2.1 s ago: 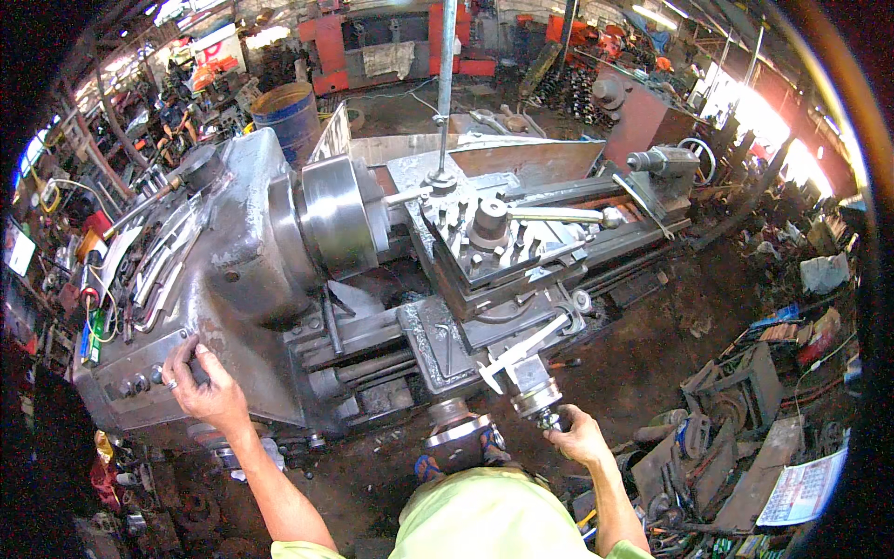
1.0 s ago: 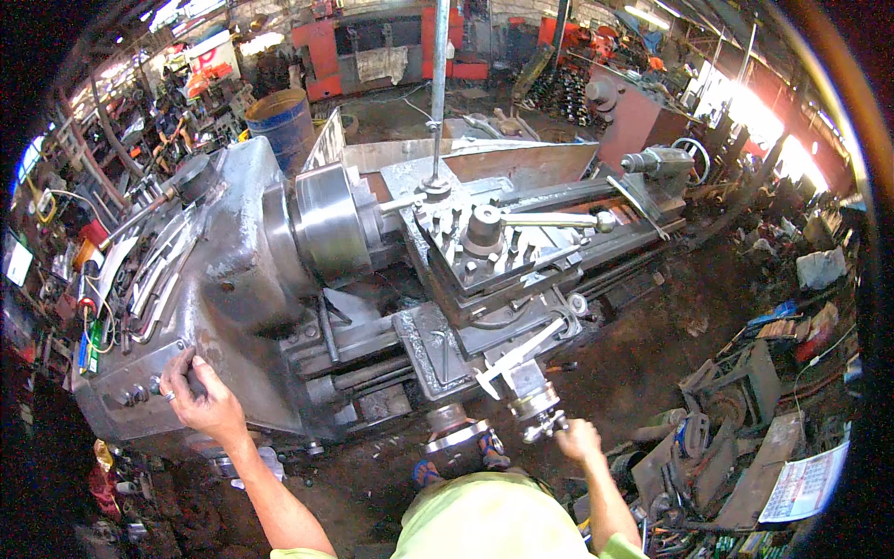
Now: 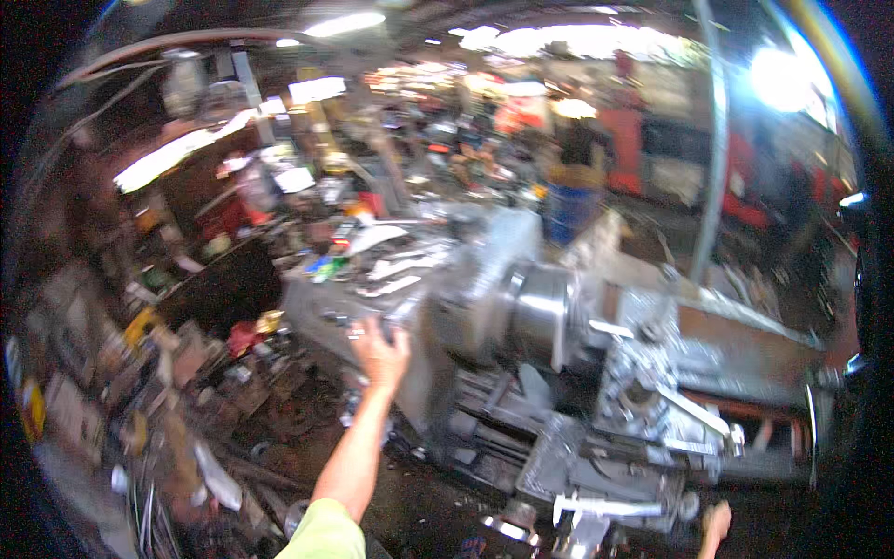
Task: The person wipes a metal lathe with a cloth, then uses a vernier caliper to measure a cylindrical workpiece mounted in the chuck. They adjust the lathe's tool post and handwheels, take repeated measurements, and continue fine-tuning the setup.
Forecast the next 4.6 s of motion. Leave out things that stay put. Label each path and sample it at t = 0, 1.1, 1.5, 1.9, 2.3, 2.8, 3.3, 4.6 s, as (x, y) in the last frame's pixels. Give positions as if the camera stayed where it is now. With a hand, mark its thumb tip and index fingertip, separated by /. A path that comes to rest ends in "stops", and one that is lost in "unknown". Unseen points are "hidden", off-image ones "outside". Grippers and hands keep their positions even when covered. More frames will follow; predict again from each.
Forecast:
silver vernier caliper: (603, 507) (603, 507) (601, 506) (594, 517) (610, 497) (660, 274) (648, 314) (641, 314)
left hand: (395, 330)/(377, 317) (406, 336)/(393, 320) (406, 338)/(395, 322) (400, 342)/(390, 327) (389, 326)/(382, 317) (384, 329)/(373, 320) (378, 331)/(371, 322) (376, 330)/(368, 322)
right hand: (711, 506)/(718, 506) (625, 518)/(638, 497) (630, 521)/(641, 503) (604, 542)/(621, 526) (622, 534)/(644, 500) (669, 282)/(672, 260) (660, 328)/(663, 312) (654, 328)/(654, 311)

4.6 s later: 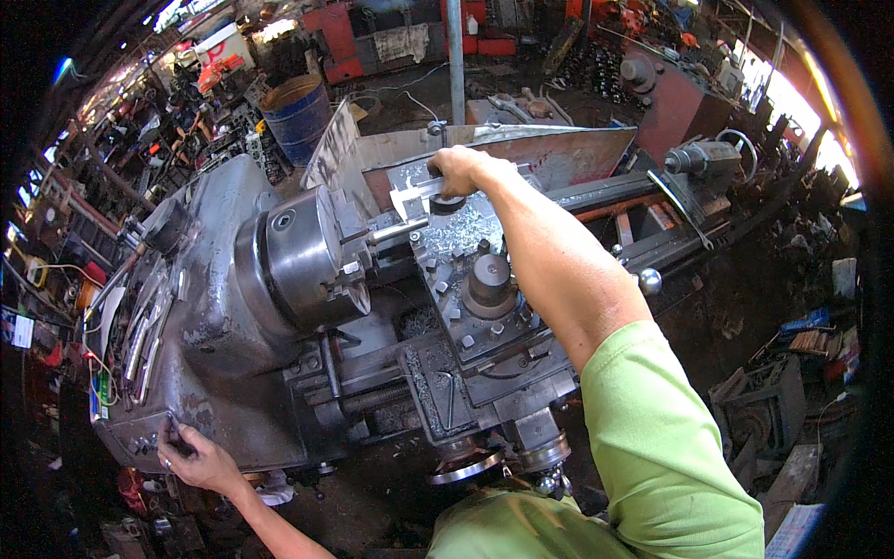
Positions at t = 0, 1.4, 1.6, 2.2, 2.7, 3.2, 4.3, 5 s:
silver vernier caliper: (425, 189) (366, 213) (383, 436) (465, 473) (466, 467) (472, 453) (472, 446) (472, 442)
left hand: (175, 426)/(163, 422) (193, 412)/(176, 409) (199, 423)/(180, 420) (438, 478)/(439, 468) (443, 474)/(444, 465) (428, 471)/(435, 464) (432, 462)/(441, 457) (429, 459)/(438, 455)
right hand: (449, 194)/(437, 175) (400, 236)/(356, 190) (426, 448)/(400, 421) (477, 475)/(477, 466) (481, 472)/(487, 467) (489, 472)/(490, 444) (489, 463)/(490, 440) (489, 459)/(490, 436)

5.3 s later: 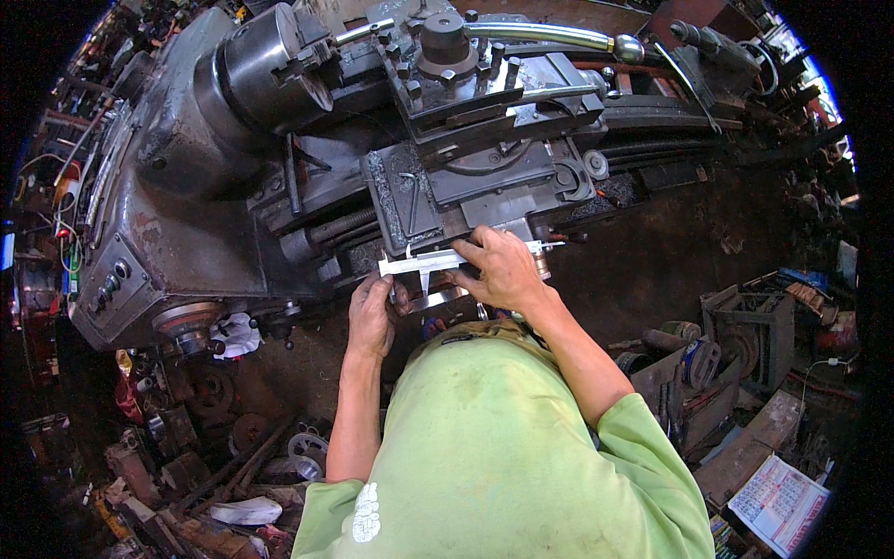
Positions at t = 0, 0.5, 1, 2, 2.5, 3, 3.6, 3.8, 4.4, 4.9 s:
silver vernier caliper: (439, 260) (438, 261) (438, 261) (433, 264) (433, 284) (427, 288) (439, 195) (408, 6) outside (401, 5)
left hand: (387, 275)/(400, 275) (387, 276)/(400, 275) (387, 276)/(400, 273) (392, 280)/(404, 286) (402, 290)/(417, 282) (398, 293)/(414, 289) (187, 272)/(180, 254) (123, 243)/(111, 235) (136, 232)/(122, 231) (134, 236)/(121, 233)
right hand: (457, 276)/(458, 247) (458, 277)/(458, 247) (457, 278)/(458, 246) (457, 277)/(458, 238) (455, 277)/(451, 269) (447, 280)/(451, 273) (474, 221)/(473, 171) (468, 25)/outside outside (424, 7)/outside

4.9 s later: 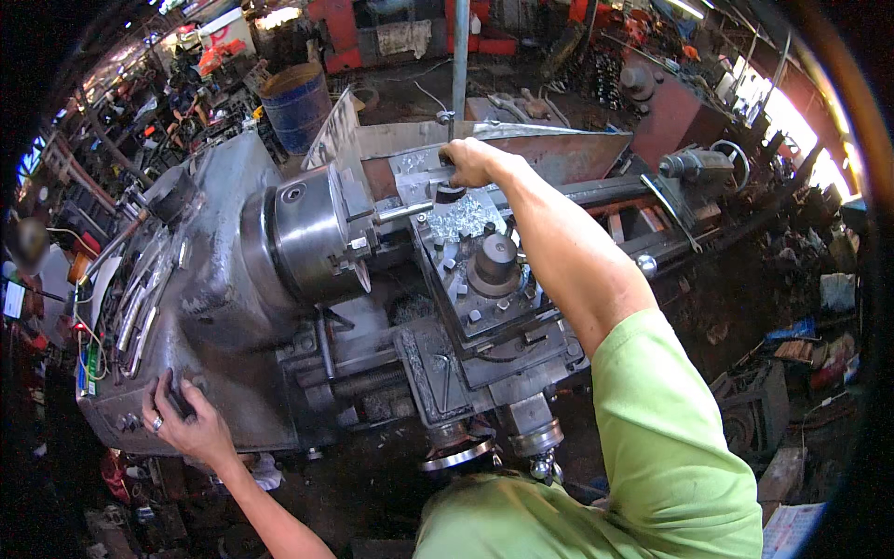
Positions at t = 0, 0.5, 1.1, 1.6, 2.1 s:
left hand: (177, 383)/(161, 375) (177, 384)/(163, 377) (360, 464)/(358, 458) (474, 484)/(488, 471) (495, 467)/(497, 470)

